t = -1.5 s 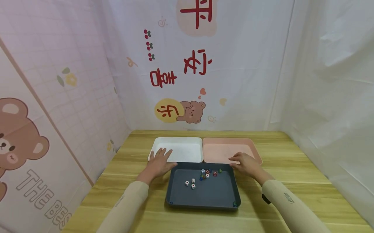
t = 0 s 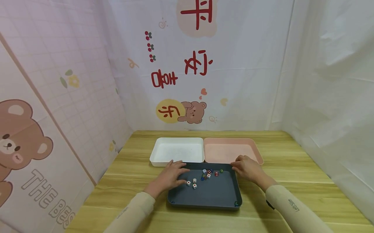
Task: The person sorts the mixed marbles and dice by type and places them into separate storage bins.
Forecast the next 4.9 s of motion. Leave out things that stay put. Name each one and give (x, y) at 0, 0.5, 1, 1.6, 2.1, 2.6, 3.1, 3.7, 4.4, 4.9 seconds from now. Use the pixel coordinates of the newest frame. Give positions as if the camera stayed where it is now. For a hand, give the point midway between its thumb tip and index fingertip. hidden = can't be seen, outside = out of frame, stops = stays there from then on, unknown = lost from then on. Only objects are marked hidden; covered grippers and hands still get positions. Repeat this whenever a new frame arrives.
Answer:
white die: (189, 183) (189, 183) (189, 183) (189, 182) (189, 182) (181, 168) (175, 155) (175, 149) (177, 152) (178, 152)
left hand: (188, 178) (188, 180) (190, 182) (189, 184) (189, 183) (182, 171) (175, 157) (175, 151) (178, 155) (179, 154)

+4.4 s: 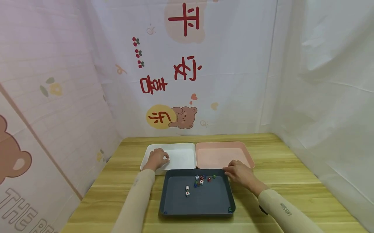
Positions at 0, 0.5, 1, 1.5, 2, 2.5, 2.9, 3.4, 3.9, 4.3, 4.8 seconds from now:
left hand: (169, 161) (170, 160) (167, 161) (166, 161) (166, 161) (169, 165) (175, 169) (182, 180) (185, 186) (188, 189) (188, 190)

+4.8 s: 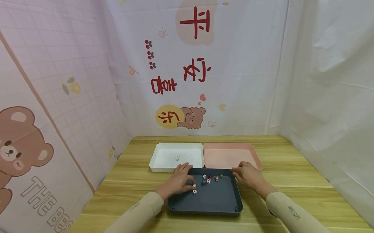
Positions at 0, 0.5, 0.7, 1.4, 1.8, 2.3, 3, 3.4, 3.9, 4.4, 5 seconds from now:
white die: (195, 186) (195, 186) (194, 184) (188, 175) (183, 168) (179, 163) (176, 157) (174, 156) (172, 158) (174, 159) (175, 160)
left hand: (195, 188) (195, 187) (194, 186) (188, 176) (183, 171) (179, 166) (176, 160) stops

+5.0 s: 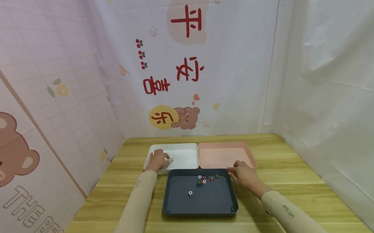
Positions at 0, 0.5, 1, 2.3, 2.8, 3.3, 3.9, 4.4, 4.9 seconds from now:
white die: (191, 193) (191, 193) (191, 193) (191, 193) (191, 193) (191, 192) (191, 192) (191, 190) (188, 183)
left hand: (169, 162) (169, 161) (175, 161) (188, 184) (191, 192) (191, 196) (190, 196) (190, 193) (188, 185)

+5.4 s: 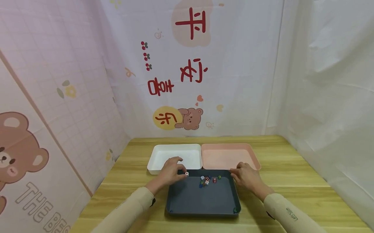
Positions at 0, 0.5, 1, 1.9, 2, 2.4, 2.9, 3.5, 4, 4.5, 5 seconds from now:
white die: (186, 174) (179, 162) (172, 156) (169, 158) (170, 159) (170, 161) stops
left hand: (186, 177) (179, 165) (171, 158) (169, 161) (169, 161) (170, 163) (170, 162) (167, 159) (163, 164) (157, 169) (156, 170)

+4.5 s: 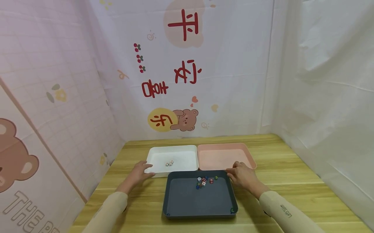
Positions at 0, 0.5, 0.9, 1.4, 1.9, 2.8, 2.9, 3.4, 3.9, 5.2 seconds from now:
green glass marble: (232, 210) (232, 210) (232, 210) (232, 210) (232, 210) (232, 210) (232, 210) (232, 210) hidden (226, 199)
right hand: (228, 174) (228, 174) (228, 174) (228, 174) (228, 174) (225, 178) (224, 183) (226, 205) (231, 212) (227, 206)

